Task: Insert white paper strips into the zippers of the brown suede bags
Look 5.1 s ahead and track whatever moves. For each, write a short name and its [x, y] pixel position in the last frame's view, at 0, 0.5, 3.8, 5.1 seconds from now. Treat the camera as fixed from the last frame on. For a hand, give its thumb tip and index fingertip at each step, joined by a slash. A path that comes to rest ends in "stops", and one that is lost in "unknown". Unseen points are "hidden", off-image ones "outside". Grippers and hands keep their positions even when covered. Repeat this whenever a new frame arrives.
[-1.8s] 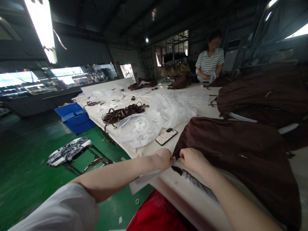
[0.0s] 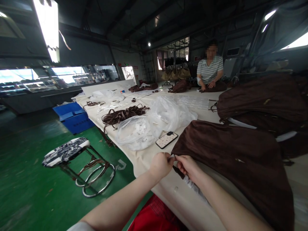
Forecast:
brown suede bag: [233, 157] [233, 155] [215, 148] [190, 141]
white paper strip: [173, 160] [145, 172] [155, 182] [173, 168]
left hand: [173, 159]/[170, 164] [174, 158]/[174, 157] [168, 162]/[172, 165] [174, 166]/[173, 175]
right hand: [176, 156]/[175, 161] [175, 157]/[176, 161] [244, 165]/[243, 165] unknown

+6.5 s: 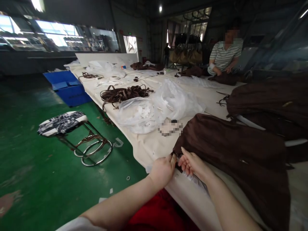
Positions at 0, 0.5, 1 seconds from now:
white paper strip: [150, 169] [154, 186] [160, 192]
left hand: [173, 164]/[176, 156] [169, 157]/[171, 158] [174, 159]/[174, 163]
right hand: [181, 148]/[179, 165] [174, 158]/[174, 164] [175, 154]/[174, 163]

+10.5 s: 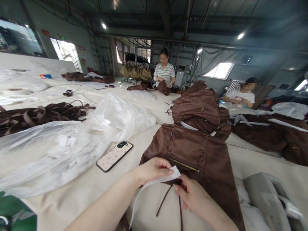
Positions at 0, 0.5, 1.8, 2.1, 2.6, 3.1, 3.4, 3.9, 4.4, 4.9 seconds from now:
brown suede bag: [192, 157] [192, 157] [192, 157] [192, 157] [192, 157] [192, 157] [193, 158] [199, 161] [195, 159] [191, 157]
white paper strip: [150, 184] [148, 183] [160, 188] [160, 187] [159, 194] [170, 198] [170, 199] [169, 194] [180, 198] [185, 196]
left hand: [176, 173]/[173, 175] [172, 163]/[167, 168] [180, 183]/[173, 184] [180, 173]/[170, 181] [182, 179]/[174, 188] [184, 185]/[170, 187] [191, 187]/[176, 186] [199, 185]/[183, 183] [193, 179]/[190, 186] [191, 177]/[188, 186]
right hand: [176, 186]/[173, 179] [201, 167]/[203, 163] [201, 165]/[202, 163] [192, 169]/[190, 166] [184, 178]/[177, 173] [198, 183]/[188, 172] [196, 183]/[191, 183] [201, 183]/[194, 184] [210, 178]/[203, 175] [204, 180]/[201, 178]

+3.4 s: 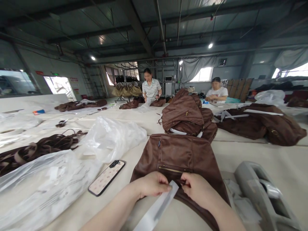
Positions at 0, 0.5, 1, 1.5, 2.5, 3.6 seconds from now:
white paper strip: [158, 208] [158, 204] [173, 206] [178, 203] [172, 205] [171, 207]
left hand: [175, 190]/[164, 194] [184, 187]/[172, 189] [183, 183]/[181, 192] [182, 182]/[179, 192] [182, 173]/[182, 180] [181, 182]/[185, 185]
right hand: [185, 187]/[181, 188] [190, 186]/[184, 188] [199, 179]/[193, 177] [195, 182]/[192, 181] [189, 175]/[187, 183] [185, 175]/[184, 180]

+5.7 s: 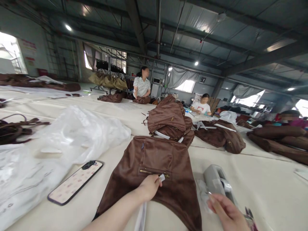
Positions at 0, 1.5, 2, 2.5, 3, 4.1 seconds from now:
white paper strip: [143, 210] [147, 216] [164, 180] stops
right hand: [211, 200]/[209, 201] [163, 185]/[163, 191] [173, 174]/[168, 190] [168, 181]/[168, 190] [167, 180]/[168, 190] [173, 173]/[168, 187]

